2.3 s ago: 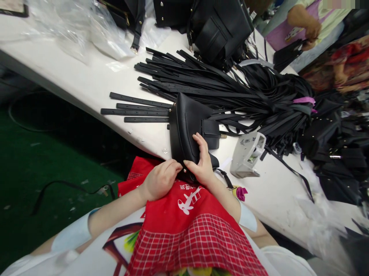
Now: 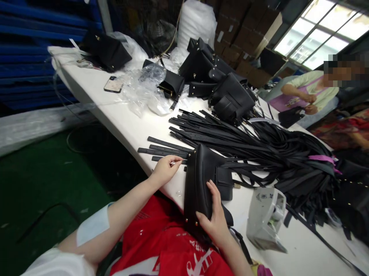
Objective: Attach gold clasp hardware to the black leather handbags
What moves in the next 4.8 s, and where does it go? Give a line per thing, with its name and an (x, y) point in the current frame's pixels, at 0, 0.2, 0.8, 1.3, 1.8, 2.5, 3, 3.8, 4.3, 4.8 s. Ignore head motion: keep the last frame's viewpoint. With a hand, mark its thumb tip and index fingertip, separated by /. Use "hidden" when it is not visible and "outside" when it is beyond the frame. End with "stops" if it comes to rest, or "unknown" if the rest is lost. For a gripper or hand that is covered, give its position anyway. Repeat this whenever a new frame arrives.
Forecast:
black leather handbag with gold clasp: (206, 188) (206, 186) (205, 186) (209, 191) (210, 192) (234, 227) (230, 226) (232, 226) (238, 224) (229, 218)
left hand: (180, 162)/(183, 161) (186, 157)/(188, 155) (189, 155)/(191, 157) (180, 154)/(179, 154) (182, 163)/(177, 168) (264, 178)/(264, 172) (250, 181)/(259, 173) (253, 182)/(257, 174) (257, 151)/(257, 150) (246, 160)/(252, 165)
right hand: (199, 210)/(208, 185) (200, 209)/(208, 185) (199, 211)/(207, 185) (223, 197)/(228, 183) (254, 176)/(249, 178) (256, 188)/(248, 175) (244, 182)/(238, 181) (242, 184)/(236, 183) (241, 188)/(238, 172) (242, 188)/(237, 182)

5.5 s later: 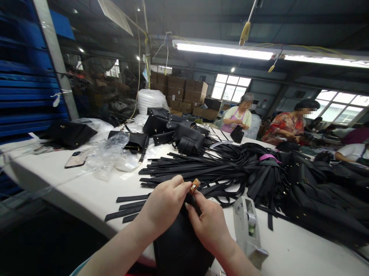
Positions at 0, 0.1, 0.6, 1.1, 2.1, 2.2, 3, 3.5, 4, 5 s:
black leather handbag with gold clasp: (180, 239) (180, 239) (178, 239) (171, 230) (169, 246) (167, 246) (177, 244) (180, 234) (182, 231) (169, 207)
left hand: (187, 189)/(192, 189) (186, 190)/(189, 192) (184, 187)/(188, 189) (186, 188)/(183, 193) (154, 213)/(155, 220) (155, 213)/(155, 217) (151, 214)/(159, 206) (147, 207)/(148, 213) (146, 204)/(149, 205) (144, 209)/(147, 206)
right hand: (191, 205)/(189, 193) (191, 205)/(188, 197) (190, 205)/(187, 192) (187, 204)/(185, 192) (175, 222)/(165, 208) (174, 219)/(166, 205) (186, 203)/(185, 193) (192, 200)/(191, 194) (198, 199)/(199, 197) (189, 219)/(183, 221)

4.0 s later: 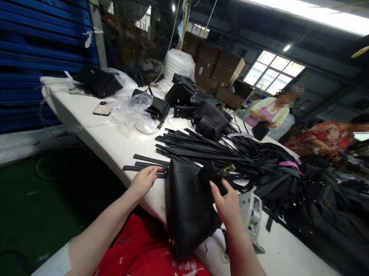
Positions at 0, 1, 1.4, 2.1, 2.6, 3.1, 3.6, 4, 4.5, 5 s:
black leather handbag with gold clasp: (190, 203) (180, 182) (184, 193) (178, 181) (187, 190) (192, 196) (193, 198) (187, 208) (182, 217) (173, 215)
left hand: (162, 168)/(163, 170) (160, 173)/(160, 170) (179, 181)/(168, 165) (163, 170)/(168, 164) (161, 170)/(167, 167) (160, 173)/(165, 166) (161, 173)/(164, 167) (163, 202)/(165, 188) (180, 200)/(180, 199) (192, 195)/(192, 198)
right hand: (213, 182)/(213, 180) (206, 198)/(198, 198) (194, 218)/(185, 221) (165, 175)/(168, 177) (176, 174)/(179, 182) (168, 180)/(171, 174) (169, 188)/(164, 190) (178, 198)/(174, 189) (189, 212)/(188, 205) (189, 214)/(188, 204)

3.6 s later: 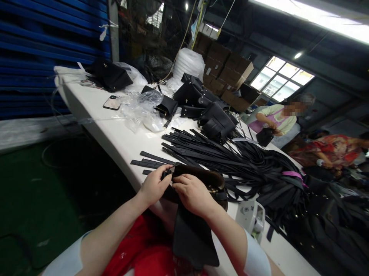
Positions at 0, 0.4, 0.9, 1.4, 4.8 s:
black leather handbag with gold clasp: (193, 199) (190, 210) (189, 217) (186, 216) (220, 115)
black leather handbag with gold clasp: (218, 123) (218, 123) (218, 123) (218, 123) (209, 123)
left hand: (170, 174)/(172, 167) (172, 203)/(173, 189) (188, 203)/(187, 202) (200, 199)/(200, 202) unknown
right hand: (177, 190)/(172, 191) (188, 201)/(183, 192) (195, 216)/(193, 207) (196, 218)/(194, 207) (220, 118)/(218, 119)

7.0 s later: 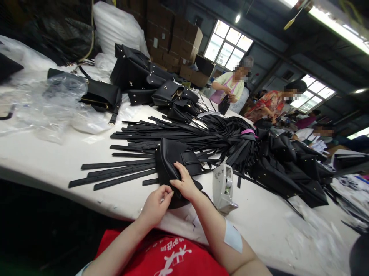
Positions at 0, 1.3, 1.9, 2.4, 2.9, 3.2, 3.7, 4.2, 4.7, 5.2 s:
black leather handbag with gold clasp: (178, 170) (172, 182) (174, 184) (178, 183) (182, 203) (184, 201) (182, 201) (183, 204) (185, 202) (185, 199)
left hand: (172, 193)/(170, 197) (144, 162)/(147, 163) (120, 185)/(116, 186) (102, 189)/(106, 193) (181, 168)/(181, 171) (189, 160)/(181, 171) (191, 174)/(192, 176) (189, 173)/(188, 178) (190, 176)/(192, 181) (197, 176)/(198, 181)
right hand: (172, 182)/(173, 164) (182, 202)/(172, 181) (200, 160)/(200, 163) (187, 166)/(184, 148) (185, 183)/(184, 189) (188, 180)/(190, 187) (188, 178)/(189, 183) (188, 181)/(190, 189) (191, 178)/(188, 179) (197, 172)/(193, 164)

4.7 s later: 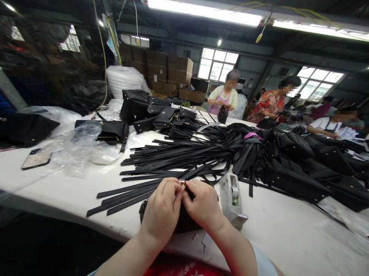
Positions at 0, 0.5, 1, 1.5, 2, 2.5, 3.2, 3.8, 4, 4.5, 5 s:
black leather handbag with gold clasp: (178, 215) (178, 212) (176, 211) (175, 210) (180, 210) (184, 209) (178, 215) (177, 222) (178, 226) (178, 210) (176, 209)
left hand: (178, 188)/(180, 193) (185, 188)/(187, 192) (184, 182)/(183, 183) (190, 189)/(195, 192) (190, 184)/(189, 184) (174, 196)/(172, 195) (136, 205)/(133, 199) (148, 214)/(147, 208) (154, 231)/(149, 209) (148, 211)/(152, 200) (151, 202)/(150, 197)
right hand: (185, 191)/(183, 193) (190, 185)/(186, 177) (187, 183)/(183, 182) (189, 184)/(184, 181) (193, 184)/(190, 190) (196, 175)/(197, 186) (164, 207)/(165, 222) (149, 234)/(146, 237) (154, 227)/(153, 232) (163, 200)/(173, 209) (155, 215)/(154, 212)

